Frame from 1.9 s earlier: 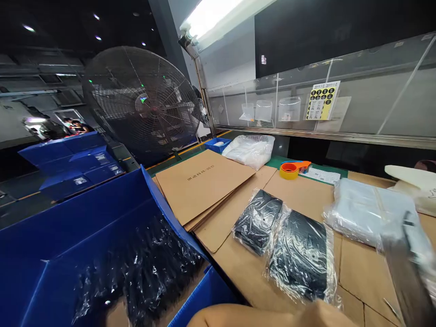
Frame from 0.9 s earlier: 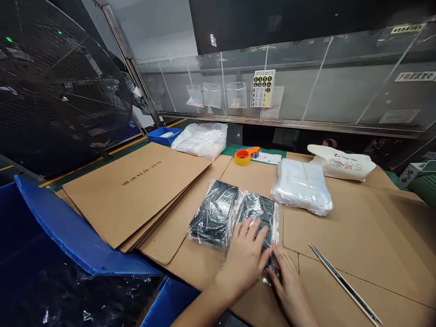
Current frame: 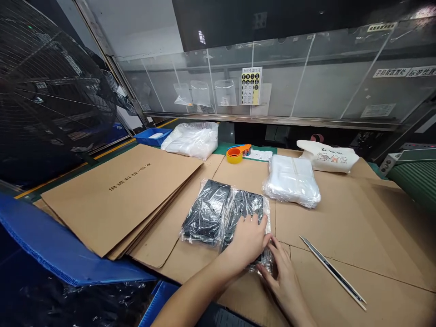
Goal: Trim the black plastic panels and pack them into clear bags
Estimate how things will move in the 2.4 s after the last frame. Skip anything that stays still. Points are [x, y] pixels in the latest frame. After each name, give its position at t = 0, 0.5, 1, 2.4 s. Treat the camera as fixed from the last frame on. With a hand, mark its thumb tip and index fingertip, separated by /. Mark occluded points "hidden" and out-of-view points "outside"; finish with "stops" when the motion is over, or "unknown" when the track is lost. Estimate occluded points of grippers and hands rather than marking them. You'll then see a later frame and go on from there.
left hand: [270, 233]/[266, 216] [266, 240]/[261, 230] [257, 246]/[254, 240] [254, 252]/[259, 245]
right hand: [263, 260]/[264, 242] [264, 256]/[264, 240] [265, 255]/[264, 240] [269, 254]/[267, 260]

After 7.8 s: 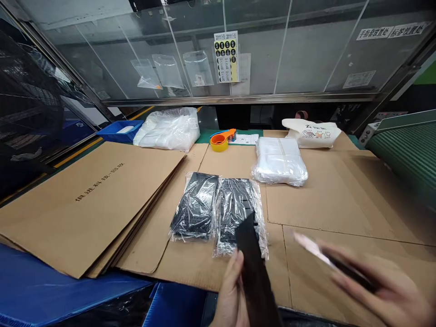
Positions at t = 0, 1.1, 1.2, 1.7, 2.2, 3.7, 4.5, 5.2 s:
black slotted plastic panel: [257, 272] [295, 240] [297, 241] [299, 242] [289, 240] [288, 249] [334, 185] [347, 187]
left hand: [245, 253]/[250, 249] [241, 236]/[244, 241] [241, 236]/[246, 242] [241, 237]/[247, 236] [234, 228]/[234, 224] [250, 263]/[227, 220] [274, 180]/[279, 179] [274, 168]/[275, 171]

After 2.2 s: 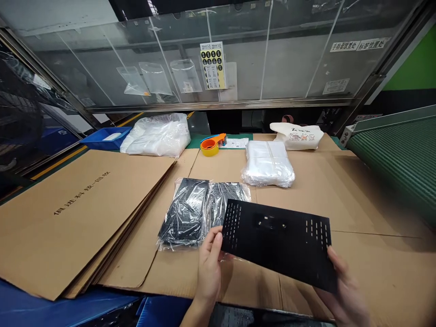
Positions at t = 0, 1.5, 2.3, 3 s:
black slotted plastic panel: [276, 242] [274, 251] [318, 185] [330, 186]
left hand: [222, 233]/[223, 229] [236, 268]/[214, 226] [262, 183]/[267, 182] [263, 171]/[264, 174]
right hand: [321, 248]/[307, 242] [309, 241]/[308, 216] [332, 199]/[330, 194] [345, 202]/[338, 196]

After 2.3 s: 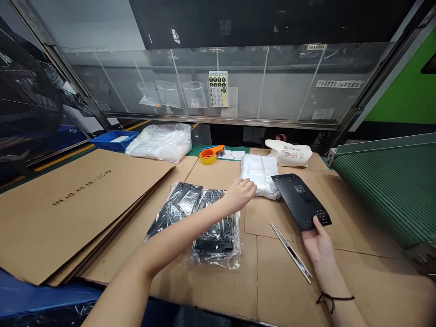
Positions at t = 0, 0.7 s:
black slotted plastic panel: [300, 200] [310, 201]
left hand: [249, 192]/[255, 193] [253, 183]/[254, 185]
right hand: [311, 213]/[311, 209] [321, 216]/[318, 211]

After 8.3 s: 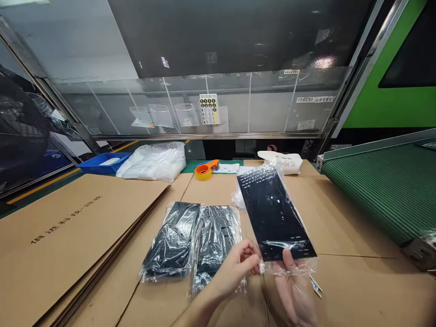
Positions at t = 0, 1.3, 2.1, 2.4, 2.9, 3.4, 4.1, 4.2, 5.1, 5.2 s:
black slotted plastic panel: [275, 214] [239, 219] [215, 238] [220, 239] [226, 239] [230, 246] [218, 238] [218, 238] [212, 237] [212, 237]
clear plastic bag: [275, 218] [241, 219] [216, 241] [220, 241] [226, 240] [230, 247] [218, 238] [218, 238] [213, 238] [213, 238]
stack of bagged black panels: [217, 241] [217, 241] [220, 256] [224, 251] [229, 231] [232, 237] [219, 244] [219, 244] [213, 241] [213, 241]
left hand: [265, 254]/[258, 262] [232, 267]/[229, 241] [209, 252]/[201, 233] [210, 248]/[204, 234] [216, 250]/[201, 223] unknown
right hand: [288, 247]/[279, 243] [234, 246]/[238, 245] [226, 231]/[234, 220] [217, 227]/[220, 224] [226, 252]/[232, 224] [227, 261]/[226, 247] [229, 243]/[237, 227] [229, 244]/[236, 227] [225, 247]/[228, 228] [227, 245]/[229, 228]

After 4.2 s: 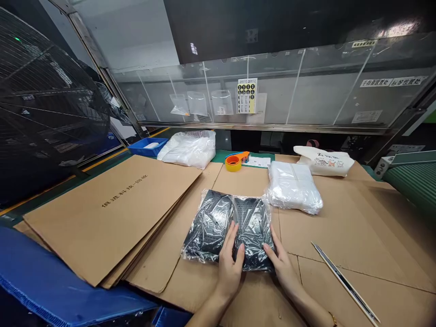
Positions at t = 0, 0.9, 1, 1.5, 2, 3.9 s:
left hand: [240, 242]/[236, 224] [246, 261]/[255, 250] [250, 267]/[260, 258] [349, 320]/[367, 311] [336, 302]/[352, 299] unknown
right hand: [265, 240]/[269, 223] [261, 243]/[261, 223] [264, 241]/[262, 223] [293, 228]/[290, 215] [290, 229]/[285, 219] unknown

